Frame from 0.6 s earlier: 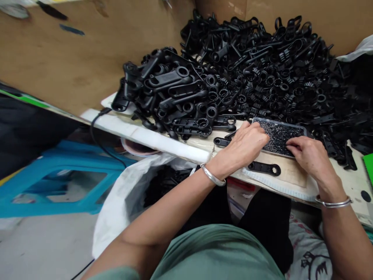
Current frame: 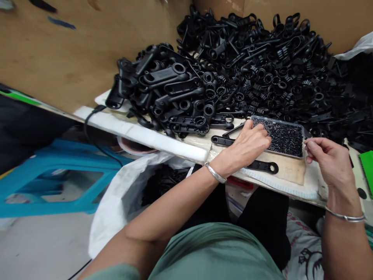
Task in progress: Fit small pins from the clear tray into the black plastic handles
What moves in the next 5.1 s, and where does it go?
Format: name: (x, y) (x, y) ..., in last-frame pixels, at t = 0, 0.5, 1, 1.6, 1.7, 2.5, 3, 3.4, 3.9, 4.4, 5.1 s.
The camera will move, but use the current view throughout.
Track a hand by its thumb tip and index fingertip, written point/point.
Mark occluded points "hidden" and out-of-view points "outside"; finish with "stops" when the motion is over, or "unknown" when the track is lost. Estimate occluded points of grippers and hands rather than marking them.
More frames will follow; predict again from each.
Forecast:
black plastic handle: (262, 166) (262, 166) (262, 166) hidden hidden hidden (266, 168) (267, 171) stops
left hand: (266, 139)/(262, 147) (263, 139)/(259, 147) (268, 144)/(273, 143) (280, 169)/(274, 160) (280, 169)/(274, 161) (274, 167)/(279, 167) (256, 170)/(262, 166) (257, 173)/(262, 172) (256, 175)/(263, 176) (256, 178)/(263, 182) (258, 177)/(264, 180)
right hand: (305, 142)/(304, 144) (310, 154)/(312, 151) (299, 161)/(298, 156) (281, 169)/(284, 164) (281, 169)/(284, 164) (279, 169)/(277, 167) (285, 172)/(284, 172) (276, 175)/(274, 176) (271, 174)/(271, 175) (272, 173)/(273, 177) (274, 174)/(273, 180)

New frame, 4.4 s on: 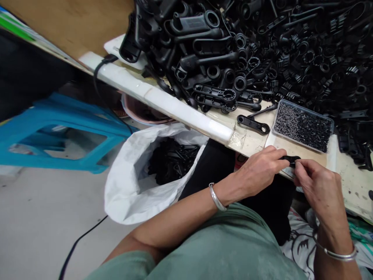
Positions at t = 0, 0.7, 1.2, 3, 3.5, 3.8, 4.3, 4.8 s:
black plastic handle: (288, 160) (288, 161) (302, 165) hidden hidden hidden hidden hidden
black plastic handle: (253, 124) (253, 124) (253, 124) (279, 151) stops
left hand: (278, 166)/(283, 171) (281, 166)/(284, 169) (295, 174)/(297, 174) (272, 152)/(274, 147) (272, 156)/(275, 151) (272, 157)/(275, 153) stops
right hand: (295, 164)/(292, 167) (295, 165)/(291, 170) (302, 169)/(309, 156) (350, 167)/(349, 158) (318, 157)/(315, 151) (296, 161)/(291, 158) (289, 157)/(280, 150) (287, 156)/(278, 152)

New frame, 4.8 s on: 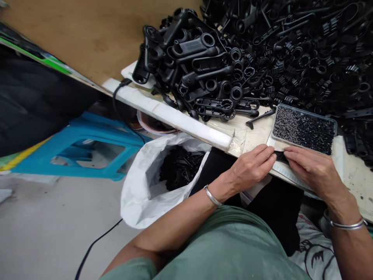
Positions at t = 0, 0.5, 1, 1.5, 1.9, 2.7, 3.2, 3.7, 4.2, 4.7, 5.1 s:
left hand: (273, 163)/(276, 158) (273, 162)/(275, 158) (272, 161)/(275, 157) (273, 161)/(276, 156) (273, 161)/(275, 155) (272, 163)/(277, 158) (289, 129)/(282, 137) (291, 130)/(285, 136) (291, 127)/(298, 126) (296, 134)/(296, 125) (304, 130)/(304, 127)
right hand: (288, 160)/(279, 156) (312, 160)/(309, 153) (300, 158)/(294, 153) (289, 157)/(282, 155) (289, 155)/(280, 155) (319, 149)/(315, 144) (312, 140)/(310, 140) (308, 139)/(307, 142) (308, 136)/(304, 134) (314, 137)/(307, 134) (309, 131)/(303, 138)

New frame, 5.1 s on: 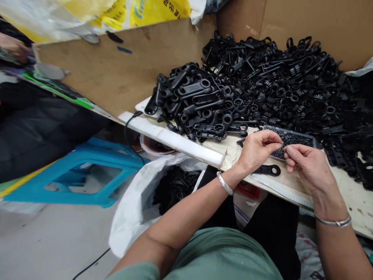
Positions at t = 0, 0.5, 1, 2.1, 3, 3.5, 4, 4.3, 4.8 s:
left hand: (282, 146)/(282, 144) (279, 145)/(285, 145) (282, 146)/(279, 141) (282, 157)/(288, 150) (285, 169)/(292, 160) (283, 169)/(290, 160) (282, 170)/(288, 165) (282, 171)/(289, 169) (264, 174)/(269, 168)
right hand: (284, 147)/(284, 153) (281, 148)/(282, 149) (278, 148)/(280, 148) (292, 163)/(290, 159) (288, 170)/(294, 167) (288, 171)/(292, 169) (288, 174)/(286, 171) (284, 174)/(283, 171) (291, 178)/(290, 177)

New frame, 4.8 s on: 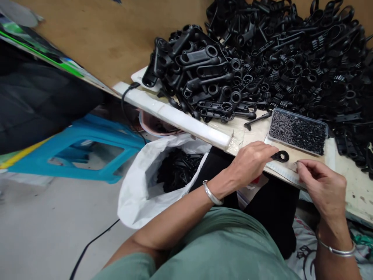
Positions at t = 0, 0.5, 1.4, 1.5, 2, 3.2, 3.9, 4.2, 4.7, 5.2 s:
black plastic handle: (278, 156) (280, 162) (283, 161) (285, 162) hidden (288, 163) (288, 163) (289, 163) (289, 163) (279, 163)
left hand: (271, 159)/(277, 153) (277, 165)/(280, 161) (276, 163)/(283, 162) (277, 161)/(284, 162) (283, 161)/(288, 162) (283, 165)/(297, 147) (284, 166)/(294, 144) (282, 166)/(294, 145) (282, 165)/(297, 147) (272, 167)/(282, 151)
right hand: (299, 164)/(298, 163) (291, 166)/(287, 167) (294, 166)/(294, 168) (296, 168)/(295, 170) (288, 175)/(285, 178) (292, 175)/(291, 172) (292, 173)/(290, 172) (292, 176)/(288, 171) (291, 173)/(286, 169) (295, 170)/(292, 170)

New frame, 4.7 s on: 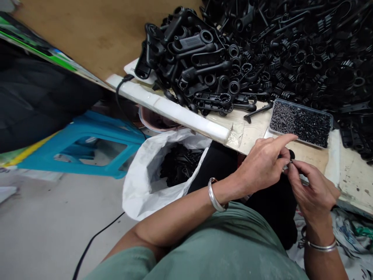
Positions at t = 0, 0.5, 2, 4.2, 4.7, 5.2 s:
black plastic handle: (290, 156) (280, 156) (281, 157) outside hidden hidden
left hand: (283, 158)/(299, 139) (272, 161)/(283, 143) (272, 159)/(283, 155) (253, 125)/(258, 119) (248, 115)/(250, 118) (252, 124)/(249, 130)
right hand: (292, 166)/(287, 162) (297, 163)/(293, 163) (286, 159)/(286, 166) outside unknown

